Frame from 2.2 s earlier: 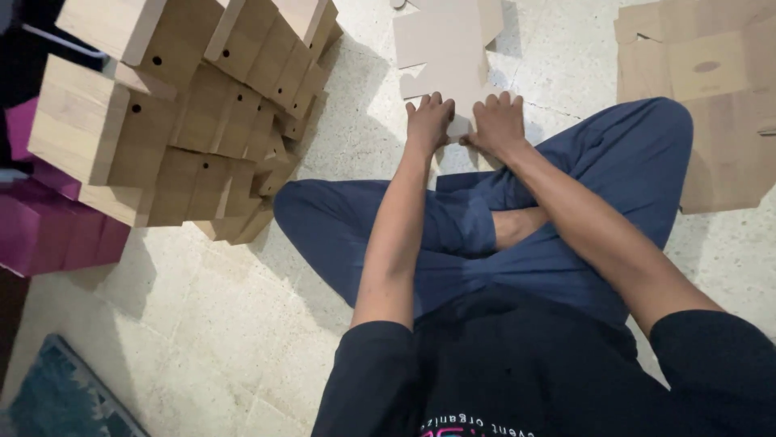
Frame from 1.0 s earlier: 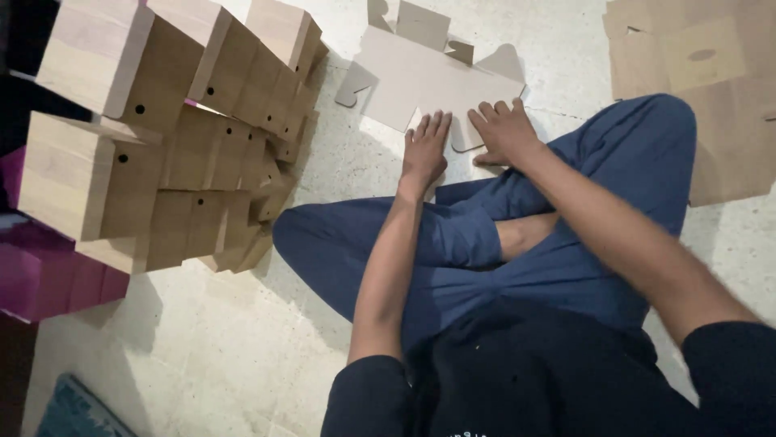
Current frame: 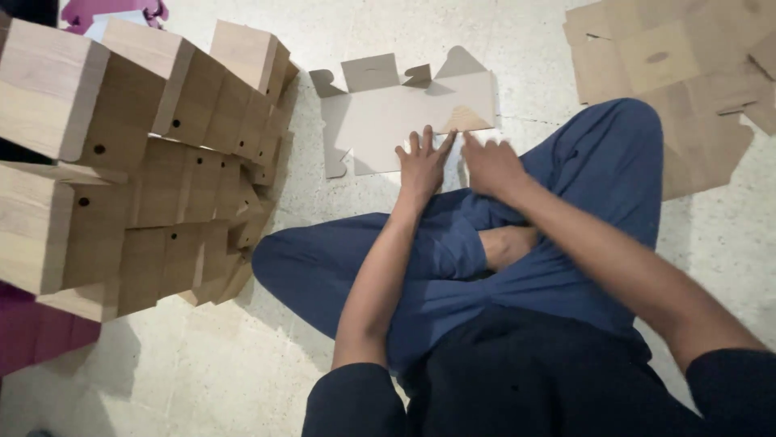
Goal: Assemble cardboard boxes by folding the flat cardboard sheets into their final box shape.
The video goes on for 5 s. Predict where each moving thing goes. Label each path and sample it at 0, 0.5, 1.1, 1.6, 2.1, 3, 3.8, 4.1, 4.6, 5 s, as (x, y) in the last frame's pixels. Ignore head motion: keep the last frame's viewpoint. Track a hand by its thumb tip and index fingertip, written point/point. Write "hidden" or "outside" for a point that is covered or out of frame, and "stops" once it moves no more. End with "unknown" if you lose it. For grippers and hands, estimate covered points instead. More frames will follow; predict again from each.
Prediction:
die-cut cardboard box blank: (410, 114) (407, 118) (412, 112) (429, 108) (434, 110) (438, 104) (435, 104) (437, 102) (441, 92) (441, 93)
left hand: (433, 159)/(454, 132) (432, 162)/(450, 136) (422, 170)/(438, 135) (415, 171)/(425, 138) (419, 175)/(427, 140) (424, 166)/(437, 130) (439, 162)/(444, 129) (445, 169)/(438, 131) (406, 176)/(415, 143) (399, 174)/(412, 143)
right hand: (476, 171)/(468, 153) (476, 164)/(474, 147) (487, 163)/(491, 145) (474, 141)/(481, 142) (486, 110)/(493, 120) (465, 142)/(458, 128) (470, 153)/(467, 128) (475, 155)/(469, 131) (467, 140)/(480, 108) (468, 95)/(465, 120)

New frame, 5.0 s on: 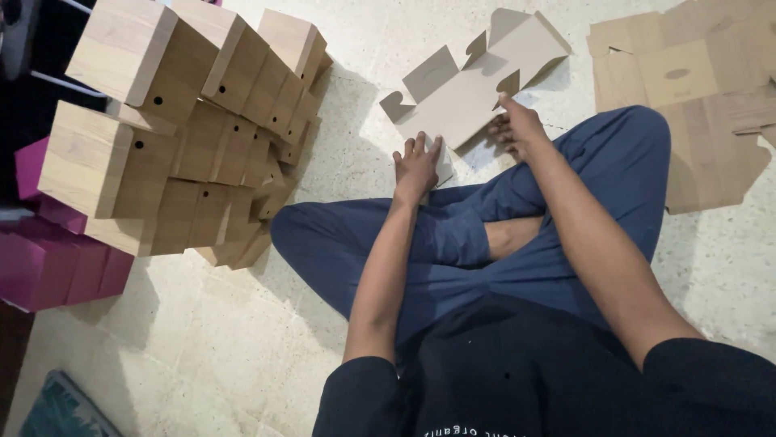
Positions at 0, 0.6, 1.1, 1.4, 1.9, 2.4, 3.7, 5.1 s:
die-cut cardboard box blank: (473, 92) (472, 92) (475, 84) (477, 82) (473, 77) (461, 65) (447, 72) (442, 121)
left hand: (424, 168)/(439, 139) (442, 168)/(445, 129) (446, 163)/(456, 132) (446, 163)/(454, 135) (448, 178)/(464, 147) (453, 168)/(470, 138) (476, 165)/(475, 157) (381, 176)/(382, 157)
right hand: (499, 96)/(493, 121) (486, 152)/(469, 127) (489, 150)/(467, 128) (499, 139)/(487, 118) (502, 124)/(501, 85) (506, 136)/(520, 126) (480, 148)/(479, 133) (475, 158)/(461, 127)

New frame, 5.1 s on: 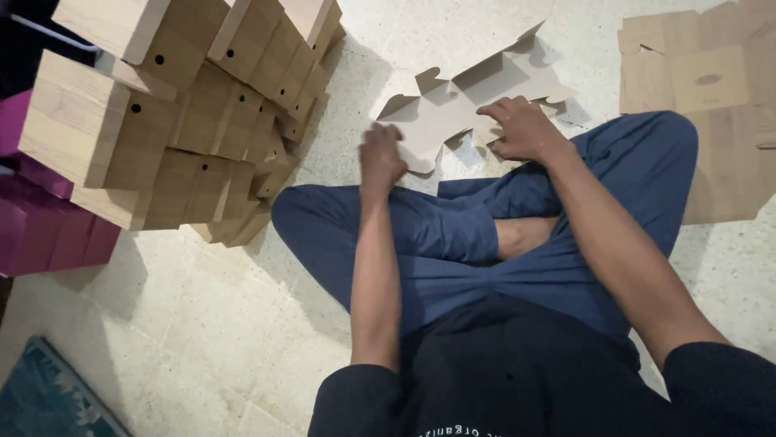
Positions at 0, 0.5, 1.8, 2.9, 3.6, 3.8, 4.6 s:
die-cut cardboard box blank: (463, 107) (465, 98) (454, 112) (438, 119) stops
left hand: (394, 160)/(396, 140) (412, 154)/(411, 147) (481, 115)/(477, 119) (473, 129)/(484, 107) (465, 122)/(469, 120) (466, 120)/(470, 120) (470, 130)/(475, 120)
right hand: (494, 149)/(481, 114) (474, 126)/(471, 124) (547, 91)/(540, 88) (521, 101)/(510, 105) (505, 99)/(508, 106) (508, 97)/(507, 103) (503, 102)/(501, 106)

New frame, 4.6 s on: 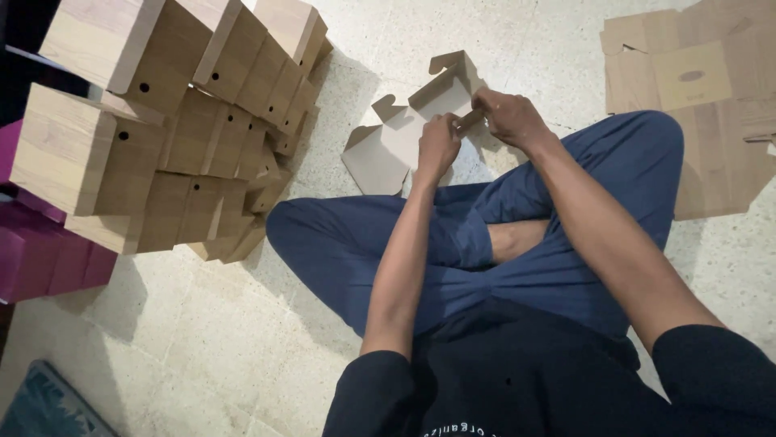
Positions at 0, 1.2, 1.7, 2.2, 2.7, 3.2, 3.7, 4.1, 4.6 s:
die-cut cardboard box blank: (415, 121) (409, 122) (409, 120) (409, 120) (438, 94) (438, 105) stops
left hand: (453, 131)/(457, 122) (451, 128)/(452, 110) (450, 135)/(455, 110) (449, 128)/(458, 116) (464, 131)/(474, 97) (466, 127)/(473, 105) (462, 125)/(480, 108) (468, 125)/(482, 100) (469, 128)/(473, 99)
right hand: (481, 102)/(480, 107) (472, 109)/(475, 106) (464, 115)/(469, 109) (473, 105)/(471, 106) (500, 83)/(496, 76) (489, 100)/(492, 89) (493, 83)/(497, 81) (489, 83)/(493, 87) (495, 78)/(501, 85)

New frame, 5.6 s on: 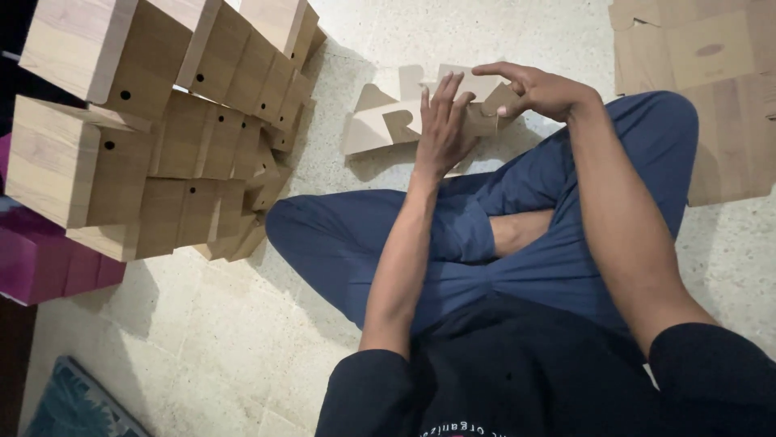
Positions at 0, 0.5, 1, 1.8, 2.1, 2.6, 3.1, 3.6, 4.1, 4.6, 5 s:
die-cut cardboard box blank: (427, 113) (422, 119) (426, 118) (420, 117) (434, 98) (414, 72) (423, 64) (499, 77) (505, 81) stops
left hand: (477, 129)/(473, 98) (478, 130)/(474, 105) (475, 131)/(466, 108) (469, 132)/(463, 89) (460, 123)/(482, 108) (423, 143)/(413, 96) (366, 136)/(355, 126) (449, 120)/(443, 100) (432, 116)/(427, 107) (445, 125)/(434, 125) (452, 126)/(447, 121)
right hand: (496, 115)/(471, 72) (503, 132)/(461, 81) (482, 96)/(492, 84) (481, 125)/(470, 98) (508, 58)/(536, 39) (510, 105)/(482, 76) (474, 101)/(466, 98) (459, 113)/(449, 102) (472, 118)/(469, 119) (465, 128)/(468, 124) (467, 119)/(463, 117)

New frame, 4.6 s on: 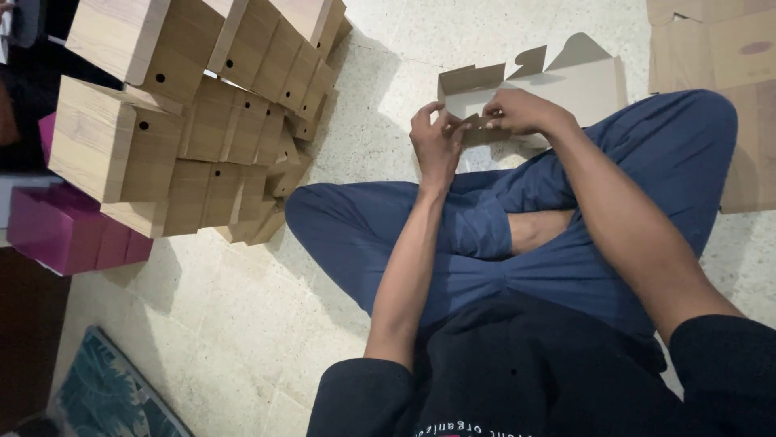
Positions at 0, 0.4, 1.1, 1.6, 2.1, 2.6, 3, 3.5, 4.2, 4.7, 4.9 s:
die-cut cardboard box blank: (531, 90) (533, 88) (489, 53) (474, 63) (467, 89) (469, 95) (462, 90) (448, 89) (446, 86) (451, 69) (456, 65)
left hand: (467, 126)/(456, 125) (474, 127)/(469, 122) (479, 122)/(473, 111) (481, 130)/(481, 120) (449, 119)/(439, 92) (447, 119)/(443, 121) (438, 113)/(435, 101) (458, 109)/(456, 112) (462, 120)/(470, 117) (484, 125)/(464, 114) (442, 143)/(463, 119)
right hand: (487, 129)/(491, 125) (490, 120)/(486, 118) (507, 86)/(504, 90) (526, 72)/(558, 41) (555, 81)/(537, 71) (533, 53)/(532, 36) (517, 100)/(514, 89) (495, 111)/(494, 103) (480, 113)/(484, 110) (513, 85)/(499, 72) (538, 79)/(526, 41)

